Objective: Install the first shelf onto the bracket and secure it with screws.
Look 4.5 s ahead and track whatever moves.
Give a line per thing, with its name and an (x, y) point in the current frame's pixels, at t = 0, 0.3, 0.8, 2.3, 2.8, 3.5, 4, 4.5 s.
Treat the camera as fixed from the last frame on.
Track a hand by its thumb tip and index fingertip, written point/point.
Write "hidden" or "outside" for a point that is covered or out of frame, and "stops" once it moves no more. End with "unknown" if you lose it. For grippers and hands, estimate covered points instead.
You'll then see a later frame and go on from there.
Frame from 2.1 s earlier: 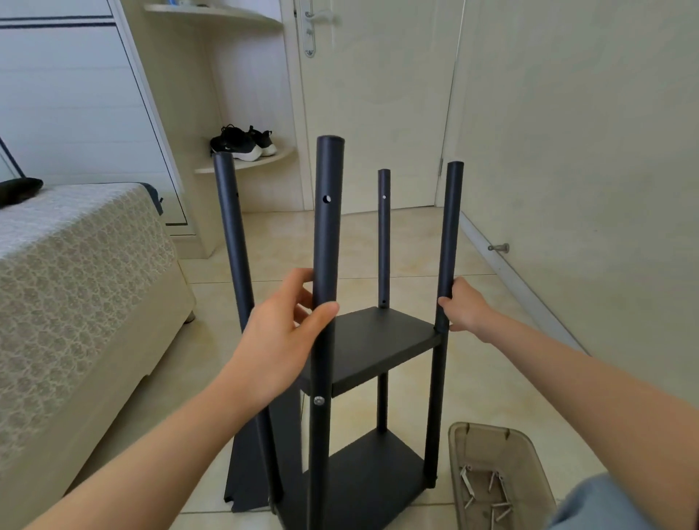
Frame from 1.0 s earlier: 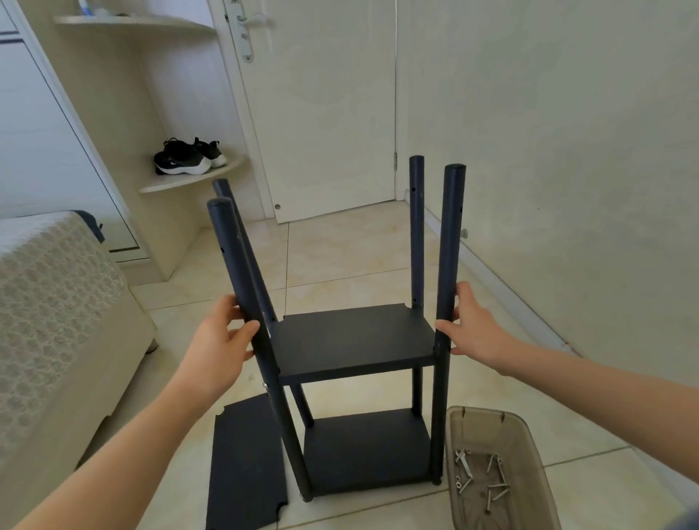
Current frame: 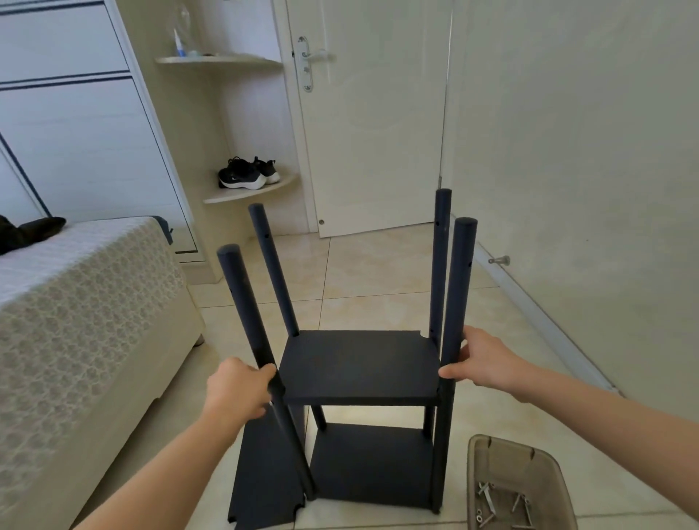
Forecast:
left hand: (268, 371)/(263, 385) (366, 412)/(361, 419) (423, 409)/(413, 416) (436, 399)/(434, 400) (425, 401)/(418, 406) (427, 406)/(427, 412) (432, 412)/(425, 413) (440, 416)/(431, 409)
right hand: (438, 373)/(441, 340) (437, 373)/(441, 339) (442, 379)/(443, 349) (449, 363)/(447, 329) (435, 367)/(431, 330) (442, 376)/(441, 335) (452, 384)/(454, 363) (501, 495)/(502, 495)

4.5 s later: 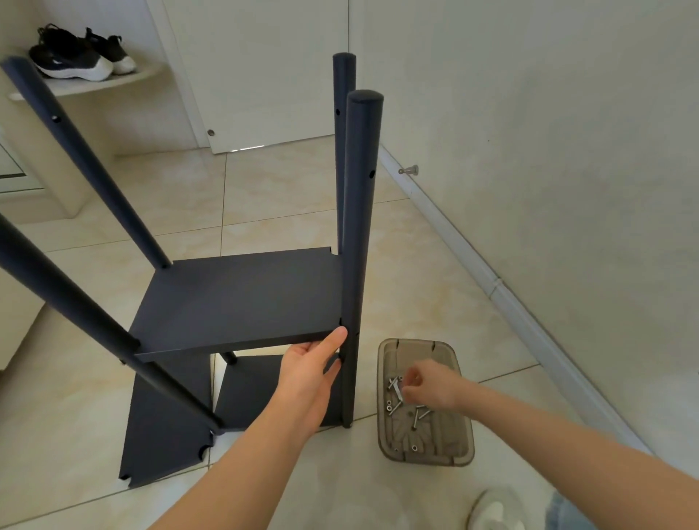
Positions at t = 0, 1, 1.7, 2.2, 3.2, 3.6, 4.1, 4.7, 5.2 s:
left hand: (343, 332)/(334, 326) (347, 332)/(335, 327) (344, 335)/(340, 336) (342, 336)/(341, 331) (328, 320)/(331, 324) (328, 322)/(335, 325) (340, 328)/(347, 329) stops
right hand: (403, 390)/(405, 388) (388, 446)/(379, 422) (405, 439)/(394, 426) (398, 381)/(408, 389) (368, 343)/(364, 351) (359, 349)/(358, 358) (357, 344)/(363, 342) (353, 338)/(361, 324) (350, 335)/(344, 290)

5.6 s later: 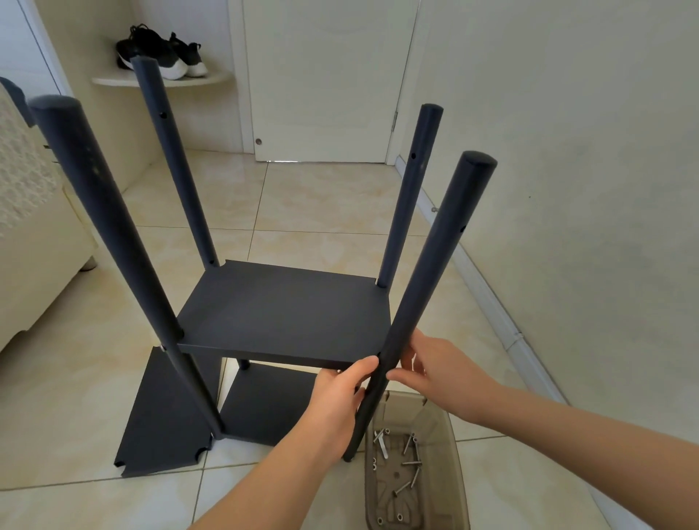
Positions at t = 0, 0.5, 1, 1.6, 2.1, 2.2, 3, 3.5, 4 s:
left hand: (377, 360)/(368, 357) (371, 367)/(368, 366) (383, 389)/(363, 372) (408, 368)/(388, 311) (402, 364)/(387, 309) (401, 366)/(385, 308) (402, 373)/(380, 315) (402, 368)/(378, 316) (397, 370)/(373, 327)
right hand: (380, 367)/(388, 345) (380, 372)/(373, 321) (406, 350)/(387, 306) (396, 335)/(382, 335) (382, 322)/(375, 329) (381, 321)/(372, 328) (388, 330)/(375, 331) (424, 401)/(422, 405) (413, 447)/(407, 451)

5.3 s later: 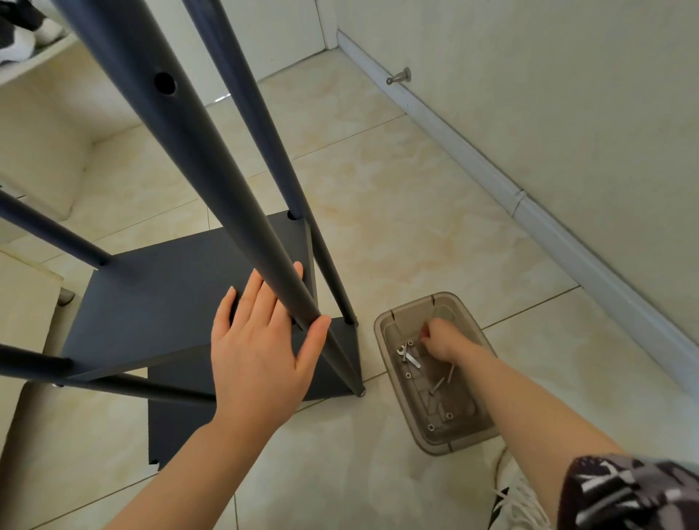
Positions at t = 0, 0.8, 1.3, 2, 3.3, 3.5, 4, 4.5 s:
black shelf rack with four poles: (191, 301) (192, 297) (170, 288) (77, 273) (110, 368) (109, 372) (108, 383) (93, 392)
left hand: (323, 310)/(297, 265) (329, 302)/(300, 238) (306, 277)/(295, 253) (139, 210)/(117, 188) (83, 365)/(87, 336) (91, 372)/(88, 345) (82, 393)/(100, 376) (83, 402)/(36, 437)
right hand: (425, 338)/(425, 338) (351, 299)/(349, 305) (315, 285)/(303, 305) (196, 219)/(201, 243) (146, 311)/(154, 306) (148, 317)/(155, 312) (153, 341)/(155, 340) (151, 345)/(155, 345)

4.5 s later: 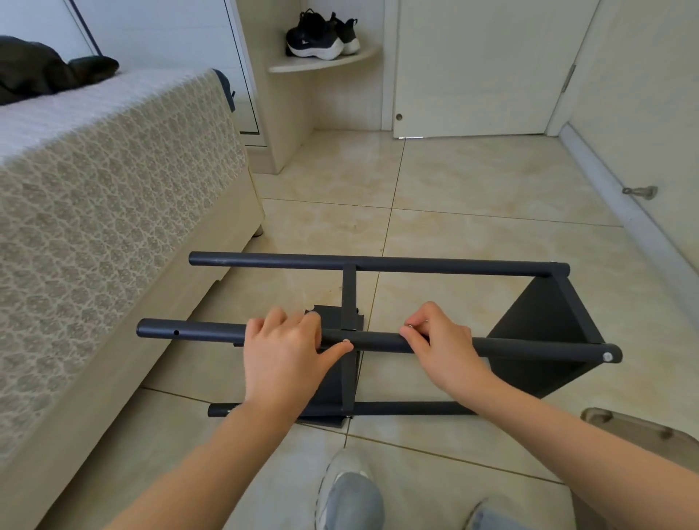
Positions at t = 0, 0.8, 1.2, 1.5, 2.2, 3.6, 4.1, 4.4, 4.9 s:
black shelf rack with four poles: (353, 337) (356, 335) (355, 345) (356, 352) (349, 364) (346, 383) stops
left hand: (350, 341)/(311, 348) (354, 345)/(364, 289) (356, 369)/(365, 309) (356, 398)/(368, 330) (354, 403)/(359, 348) (353, 427)/(366, 350) stops
right hand: (402, 325)/(406, 327) (398, 323)/(405, 326) (400, 345)/(404, 349) (401, 375)/(407, 377) (353, 375)/(348, 373) (349, 402)/(340, 405) (344, 400)/(335, 404) stops

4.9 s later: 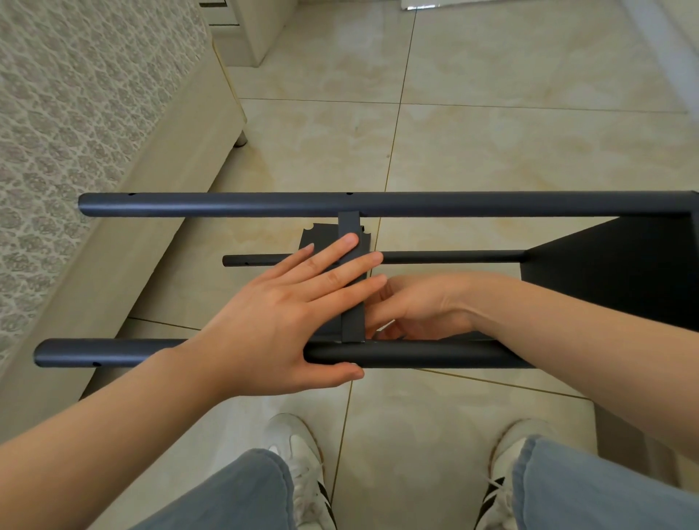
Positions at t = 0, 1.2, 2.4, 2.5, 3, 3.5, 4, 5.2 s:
black shelf rack with four poles: (353, 314) (353, 309) (353, 306) (354, 306) (353, 307) (352, 307) (352, 305) (353, 258)
left hand: (365, 363)/(382, 269) (363, 362)/(382, 267) (366, 357)/(384, 262) (363, 357)/(384, 262) (362, 355)/(383, 265) (363, 354)/(381, 264) (362, 355)/(381, 263) (340, 283)/(353, 245)
right hand: (352, 330)/(340, 331) (362, 327)/(358, 330) (350, 326)/(341, 328) (353, 324)/(341, 327) (356, 325)/(343, 328) (353, 325)/(337, 324) (349, 325)/(335, 325) (382, 265)/(363, 251)

